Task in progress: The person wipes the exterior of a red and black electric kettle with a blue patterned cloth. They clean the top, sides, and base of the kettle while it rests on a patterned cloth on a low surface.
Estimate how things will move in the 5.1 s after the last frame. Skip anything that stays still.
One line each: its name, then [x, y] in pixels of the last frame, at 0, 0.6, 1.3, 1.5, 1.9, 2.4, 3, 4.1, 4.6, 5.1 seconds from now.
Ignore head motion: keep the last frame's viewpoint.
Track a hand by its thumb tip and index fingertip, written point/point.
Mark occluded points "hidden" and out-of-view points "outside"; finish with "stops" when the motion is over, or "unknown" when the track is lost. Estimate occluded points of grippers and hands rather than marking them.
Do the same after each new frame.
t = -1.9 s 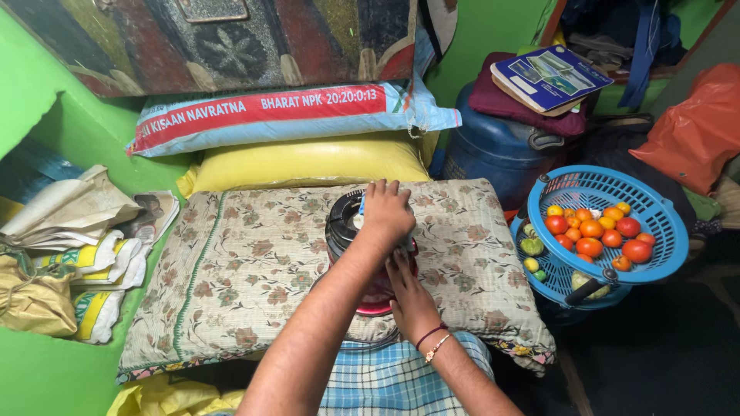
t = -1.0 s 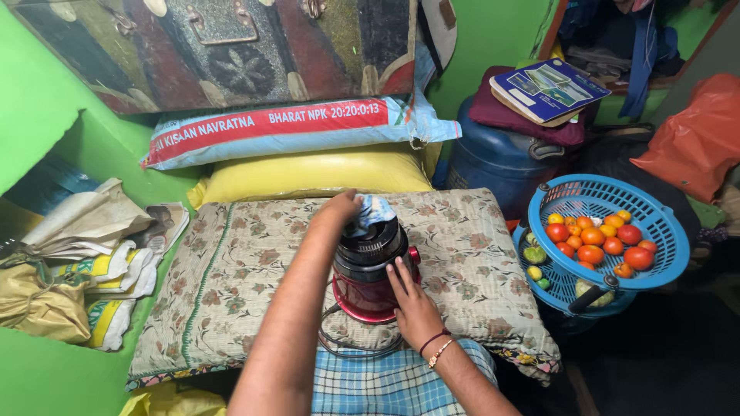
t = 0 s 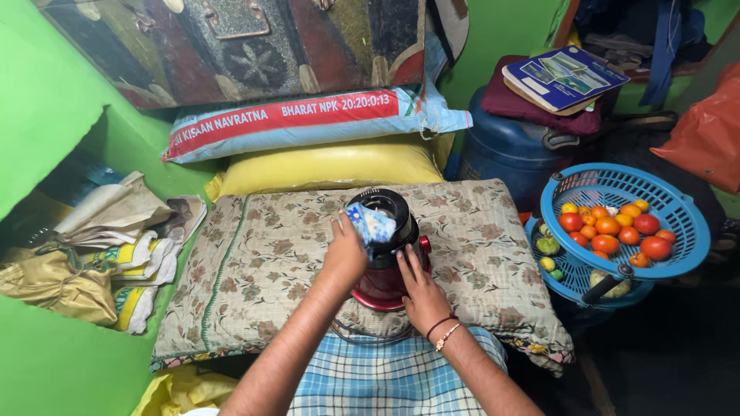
blue patterned cloth: [370, 224] [390, 264] [381, 286] [393, 287] [392, 279] [413, 276] [423, 276] [398, 267] [383, 254] [390, 285]
red and black electric kettle (motor base): [380, 251] [373, 242] [373, 242] [373, 242] [373, 242] [373, 242] [383, 251] [368, 265] [366, 270] [368, 274]
left hand: [358, 239]/[338, 211] [372, 258]/[386, 249] [363, 276]/[382, 268] [372, 282]/[393, 273] [374, 287]/[379, 273] [385, 279]/[402, 270] [387, 189]/[375, 171] [378, 228]/[362, 204] [377, 246]/[360, 216] [369, 244]/[352, 218]
right hand: [407, 300]/[401, 251] [414, 260]/[404, 250] [417, 269]/[385, 278] [411, 275]/[391, 271] [380, 306]/[380, 279] [420, 267]/[407, 262] [440, 261]/[425, 254] [410, 297]/[399, 264] [413, 270]/[379, 237] [422, 315]/[386, 270]

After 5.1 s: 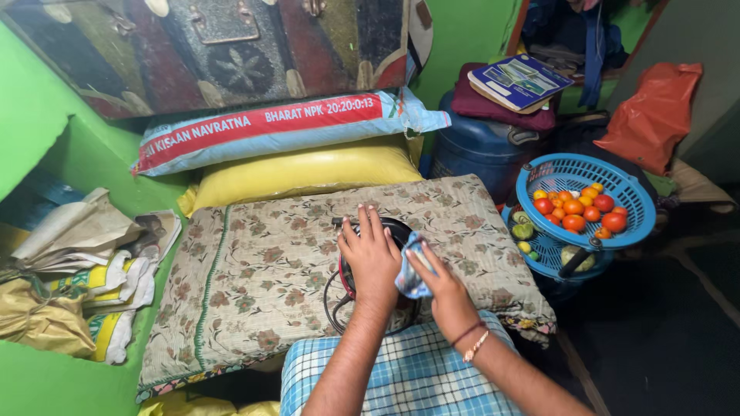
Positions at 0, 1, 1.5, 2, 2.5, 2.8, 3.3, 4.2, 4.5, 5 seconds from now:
blue patterned cloth: [412, 267] [392, 239] [413, 288] [409, 254] [399, 241] [415, 272] [414, 286] [406, 245] [416, 276] [418, 256]
left hand: [387, 231]/[369, 207] [391, 243]/[359, 217] [381, 235]/[362, 213] [384, 242]/[361, 214] [386, 243]/[361, 215] [383, 234]/[363, 210] [383, 232]/[362, 210] [384, 239]/[362, 216] [381, 239]/[361, 218] [381, 245]/[359, 222]
right hand: [443, 292]/[408, 252] [422, 246]/[379, 226] [443, 317]/[409, 271] [439, 271]/[402, 236] [432, 259]/[391, 227] [444, 296]/[411, 254] [442, 311]/[414, 266] [439, 264]/[404, 225] [436, 305]/[429, 252] [443, 284]/[419, 239]

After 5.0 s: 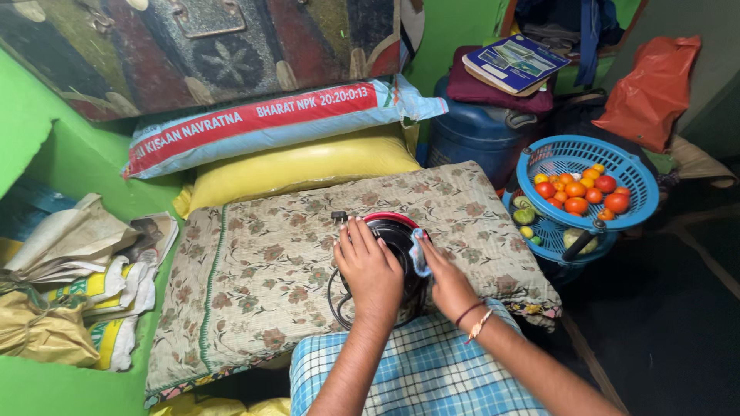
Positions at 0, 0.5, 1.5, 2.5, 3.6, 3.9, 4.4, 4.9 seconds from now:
blue patterned cloth: [419, 252] [386, 236] [423, 272] [376, 249] [418, 219] [435, 236] [441, 259] [413, 238]
left hand: [381, 243]/[357, 220] [388, 254]/[358, 223] [381, 240]/[358, 219] [389, 258]/[361, 227] [384, 244]/[360, 221] [383, 240]/[362, 219] [387, 225]/[368, 206] [386, 211]/[375, 194]
right hand: [445, 279]/[419, 234] [416, 241]/[379, 229] [429, 297]/[427, 257] [401, 266]/[373, 238] [413, 229]/[411, 231] [428, 238]/[422, 248] [436, 254]/[432, 250] [419, 260]/[409, 226]

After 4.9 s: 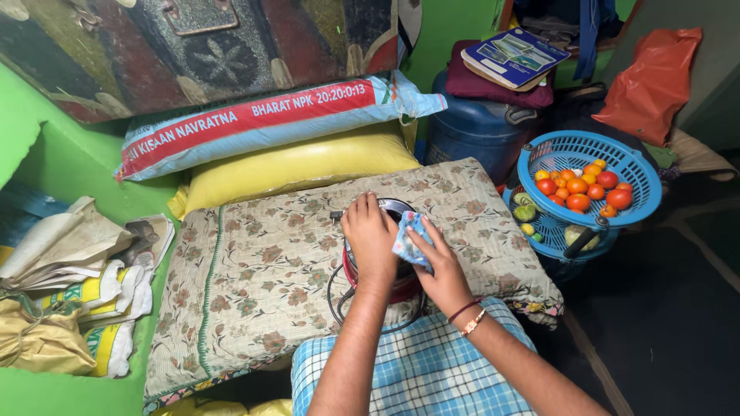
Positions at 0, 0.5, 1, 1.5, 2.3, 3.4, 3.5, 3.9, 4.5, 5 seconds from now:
blue patterned cloth: [412, 240] [414, 233] [428, 249] [432, 256] [424, 247] [382, 232] [379, 230] [366, 180] [350, 231] [349, 204]
red and black electric kettle (motor base): [386, 261] [388, 245] [387, 237] [382, 237] [377, 241] [376, 245] [375, 245] [373, 251] [378, 243] [374, 248]
left hand: [383, 213]/[371, 195] [377, 195]/[371, 186] [374, 206]/[366, 189] [375, 235]/[365, 207] [358, 281]/[353, 247] [363, 294]/[362, 258] [362, 296]/[362, 255] [359, 296]/[363, 253] [365, 301]/[365, 268] [360, 301]/[363, 252]
right hand: [417, 262]/[407, 229] [428, 257]/[412, 221] [428, 251]/[422, 231] [432, 254]/[424, 246] [424, 251]/[421, 233] [385, 244]/[360, 219] [381, 243]/[356, 219] [362, 197]/[366, 171] [361, 245]/[340, 231] [373, 210]/[349, 192]

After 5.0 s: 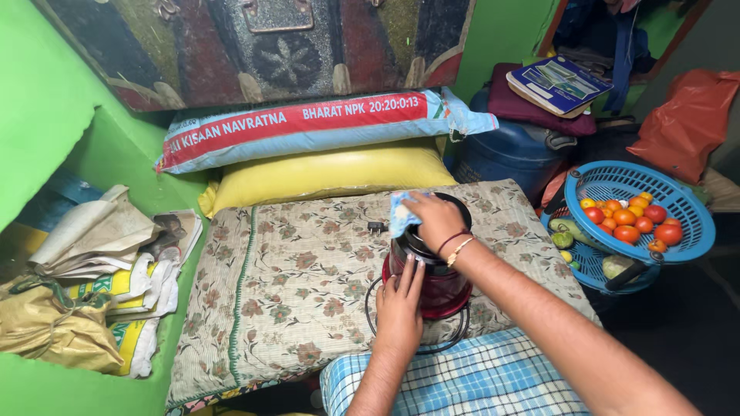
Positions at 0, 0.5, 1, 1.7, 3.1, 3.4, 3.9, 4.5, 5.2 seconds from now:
blue patterned cloth: [402, 213] [440, 204] [442, 199] [418, 215] [461, 239] [444, 240] [458, 237] [446, 206] [438, 198]
left hand: [410, 312]/[419, 262] [412, 310]/[422, 262] [412, 315]/[423, 265] [420, 311]/[419, 284] [413, 300]/[421, 261] [413, 307]/[417, 281] [413, 305]/[424, 262] stops
right hand: [426, 220]/[403, 200] [463, 213]/[447, 191] [433, 210]/[416, 198] [402, 249]/[398, 232] [493, 263]/[461, 232] [451, 259]/[421, 239] [486, 255]/[454, 226] [471, 211]/[450, 194] [424, 213]/[403, 203]

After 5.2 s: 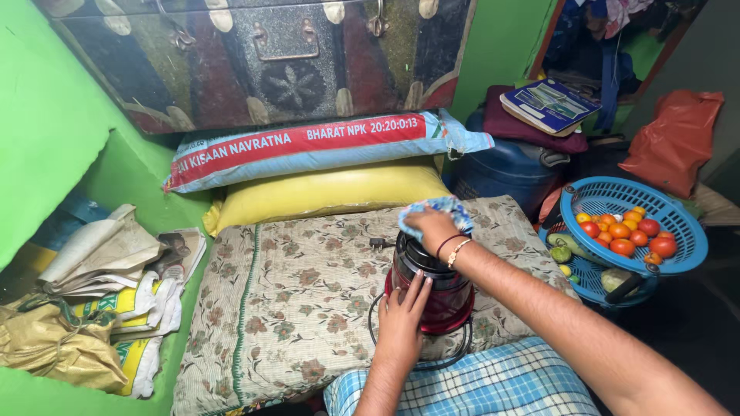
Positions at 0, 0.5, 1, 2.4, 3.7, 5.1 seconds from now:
blue patterned cloth: [437, 215] [428, 251] [421, 244] [453, 253] [470, 289] [449, 308]
left hand: [412, 330]/[427, 279] [414, 330]/[422, 290] [417, 328]/[426, 282] [410, 324]/[426, 278] [488, 341]/[462, 292] [431, 298]/[424, 280]
right hand: [424, 229]/[403, 220] [432, 282]/[413, 278] [421, 256]/[397, 251] [473, 263]/[452, 241] [491, 271]/[463, 272] [463, 304]/[445, 290]

